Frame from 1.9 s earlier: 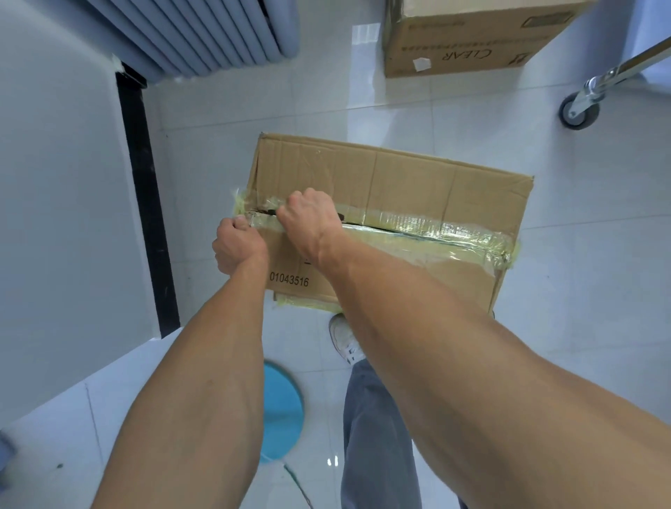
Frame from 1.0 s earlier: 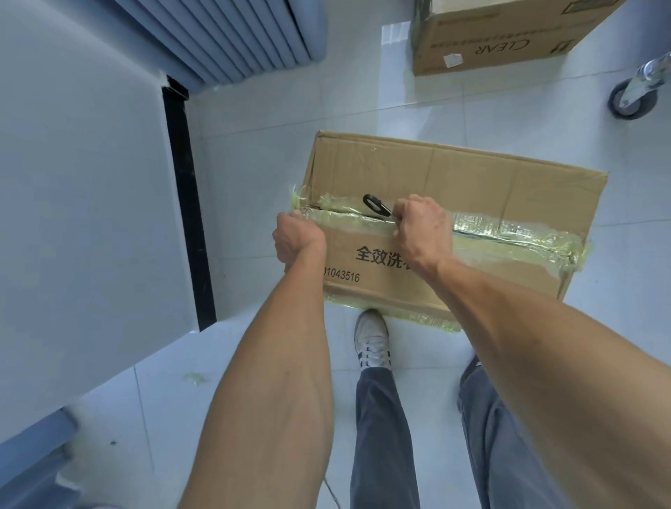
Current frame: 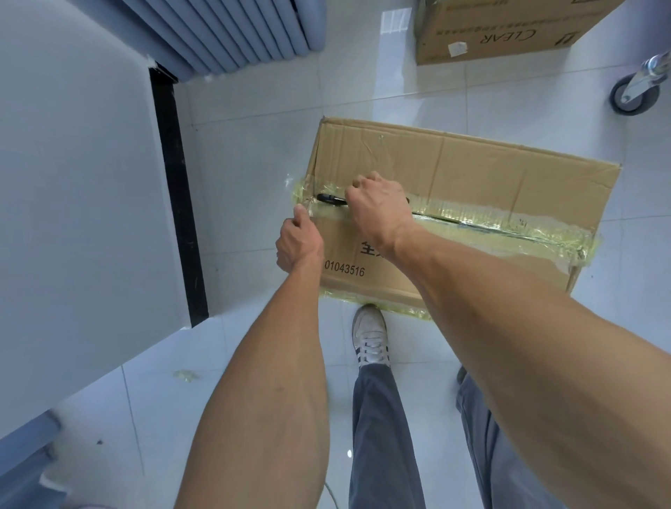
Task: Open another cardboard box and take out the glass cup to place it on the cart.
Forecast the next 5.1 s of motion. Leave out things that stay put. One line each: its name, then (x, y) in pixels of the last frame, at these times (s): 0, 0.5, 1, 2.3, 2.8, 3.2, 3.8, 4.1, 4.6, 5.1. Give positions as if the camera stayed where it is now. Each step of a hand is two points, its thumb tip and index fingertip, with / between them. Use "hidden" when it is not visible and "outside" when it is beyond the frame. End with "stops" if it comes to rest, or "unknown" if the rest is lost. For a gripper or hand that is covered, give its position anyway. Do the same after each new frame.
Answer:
large brown cardboard box with Chinese print: (451, 215) (443, 220) (455, 224) (456, 229) (458, 230) (461, 225) (472, 236) stops
black-handled scissors: (344, 203) (352, 211) (377, 211) (421, 200) (383, 203) (373, 205) (407, 214) (420, 212) (442, 208) (469, 202)
left hand: (293, 207)/(299, 226) (296, 208)/(301, 227) (306, 207)/(311, 227) (355, 221)/(361, 207) (339, 219)/(330, 199) (328, 217)/(304, 224) (339, 222)/(315, 224) (405, 171)/(391, 156) (404, 211)/(400, 201) (437, 235)/(444, 213)
right hand: (360, 196)/(355, 202) (360, 208)/(360, 211) (398, 205)/(388, 212) (449, 213)/(427, 209) (411, 194)/(406, 210) (396, 197)/(397, 211) (438, 213)/(431, 229) (438, 226)/(432, 221) (494, 215)/(477, 213) (483, 211)/(494, 191)

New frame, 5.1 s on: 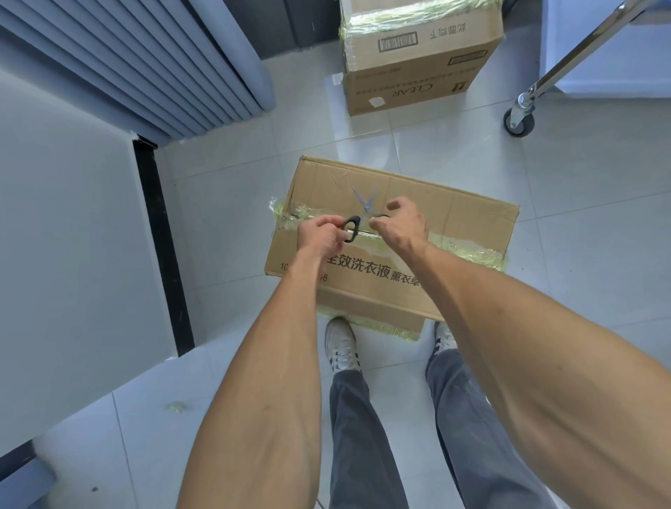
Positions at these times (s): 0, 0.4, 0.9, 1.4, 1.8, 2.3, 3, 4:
black-handled scissors: (365, 215) (368, 240) (361, 246) (334, 234) (335, 232) (342, 237) (394, 221) (392, 246)
left hand: (346, 241)/(347, 225) (306, 254)/(291, 242) (305, 249)/(274, 236) (304, 257)/(274, 239) (306, 260)/(281, 244) (299, 251)/(279, 245) (415, 231)/(414, 248) (371, 238)/(381, 245)
right hand: (375, 220)/(385, 206) (368, 238)/(374, 235) (364, 245)/(365, 250) (334, 235)/(347, 241) (338, 234)/(346, 234) (344, 241)/(349, 243) (427, 241)/(418, 232) (421, 271)/(414, 257)

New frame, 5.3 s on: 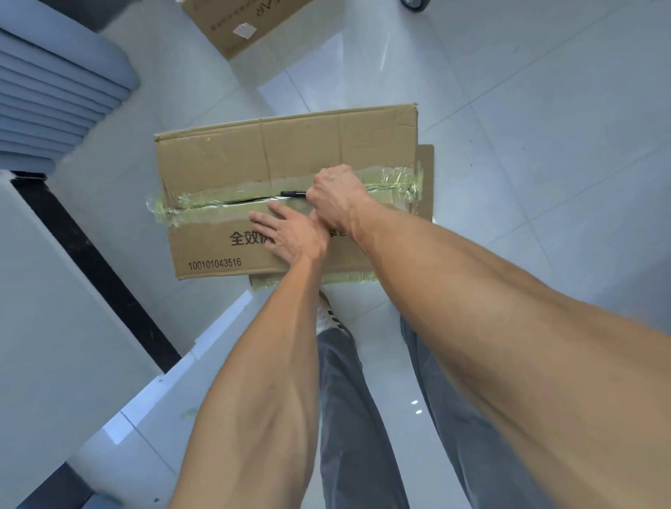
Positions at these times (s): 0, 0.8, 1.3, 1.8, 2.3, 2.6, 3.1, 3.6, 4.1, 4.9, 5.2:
large brown cardboard box with Chinese print: (291, 194) (288, 195) (291, 193) (289, 197) (290, 199) (313, 196) (293, 181) (308, 180) (313, 180) stops
black-handled scissors: (302, 195) (484, 144) (362, 179) (339, 187) (365, 191) (401, 199) (406, 182) (445, 166) (431, 171) (436, 208) (459, 215)
left hand: (311, 212)/(266, 206) (312, 215)/(282, 196) (334, 221)/(323, 199) (334, 218)/(321, 201) (342, 206)/(318, 206) (363, 212)/(342, 207) (331, 193)/(310, 193) (369, 177)/(365, 197) (395, 185)/(397, 199) (414, 211)/(416, 222) (345, 174)/(357, 151)
right hand: (316, 200)/(323, 197) (531, 163)/(509, 174) (386, 193)/(379, 190) (364, 191)/(369, 198) (397, 184)/(393, 204) (432, 216)/(435, 232) (441, 191)/(428, 197) (436, 182)/(436, 173) (447, 167)/(453, 165) (431, 213)/(449, 206) (456, 226)/(469, 222)

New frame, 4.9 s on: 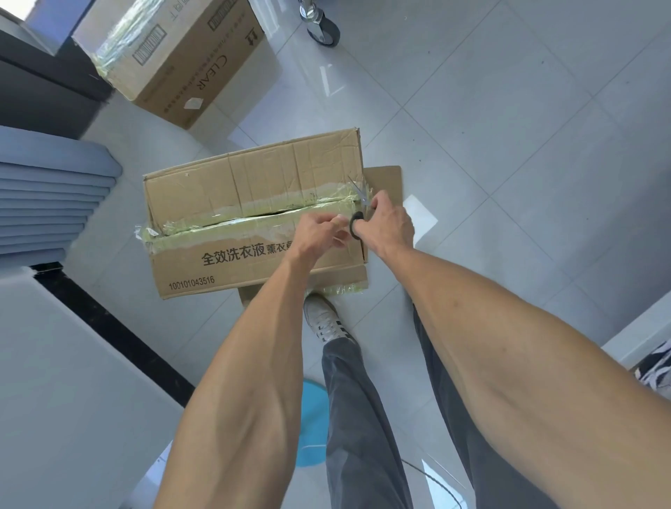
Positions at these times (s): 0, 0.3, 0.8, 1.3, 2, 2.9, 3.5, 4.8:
large brown cardboard box with Chinese print: (258, 216) (258, 217) (259, 212) (259, 208) (264, 212) (243, 220) (234, 226) (192, 251)
black-handled scissors: (362, 212) (385, 212) (386, 215) (366, 204) (352, 186) (211, 184) (188, 141) (240, 150)
left hand: (343, 220)/(349, 228) (279, 205)/(286, 183) (311, 203)/(325, 149) (309, 197)/(319, 153) (256, 229)/(249, 201) (215, 262)/(185, 273) (224, 237)/(203, 258) (187, 240)/(167, 243)
right hand: (358, 218)/(373, 207) (386, 223)/(396, 216) (389, 231)/(395, 222) (370, 220)/(377, 203) (349, 200)/(357, 191) (222, 197)/(225, 192) (209, 141)/(199, 141) (251, 158)/(255, 160)

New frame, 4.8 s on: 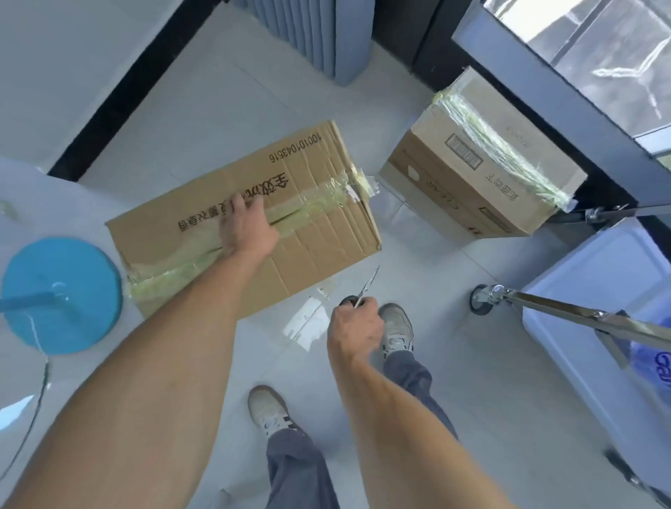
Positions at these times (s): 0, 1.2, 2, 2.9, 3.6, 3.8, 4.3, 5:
large brown cardboard box with Chinese print: (250, 226) (245, 223) (230, 198) (230, 186) (228, 193) (231, 202) (244, 238) (210, 226)
black-handled scissors: (363, 292) (362, 218) (368, 226) (385, 221) (370, 226) (364, 216) (402, 193) (496, 221)
left hand: (261, 228)/(256, 198) (280, 207)/(267, 158) (241, 172)/(225, 139) (275, 231)/(287, 232) (277, 229)/(282, 225) (283, 239)/(290, 237) (341, 349)/(323, 331) (462, 201)/(464, 209)
right hand: (355, 306)/(354, 308) (373, 244)/(369, 222) (372, 242)/(368, 241) (373, 220)/(384, 223) (371, 218)/(367, 238) (373, 220)/(365, 219) (422, 206)/(418, 207) (528, 240)/(518, 237)

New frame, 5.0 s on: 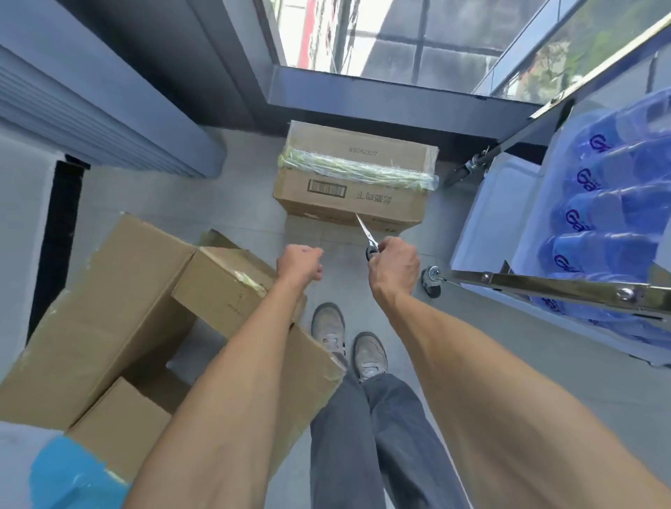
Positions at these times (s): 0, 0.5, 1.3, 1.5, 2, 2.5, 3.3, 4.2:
large brown cardboard box with Chinese print: (178, 352) (178, 352) (178, 352) (178, 352) (196, 344) (246, 324) (234, 305) (270, 291)
black-handled scissors: (370, 240) (370, 206) (382, 183) (382, 185) stops
left hand: (318, 256)/(322, 262) (341, 211)/(345, 212) (310, 178)/(305, 148) (295, 181)/(291, 160) (214, 316)/(211, 306) (226, 440)/(228, 431) (129, 459)/(111, 483) (158, 469)/(149, 475)
right hand: (386, 256)/(378, 257) (382, 207)/(377, 209) (377, 195)/(378, 188) (364, 202)/(362, 199) (267, 293)/(264, 293) (252, 379)/(255, 377) (217, 365)/(231, 341) (188, 405)/(211, 384)

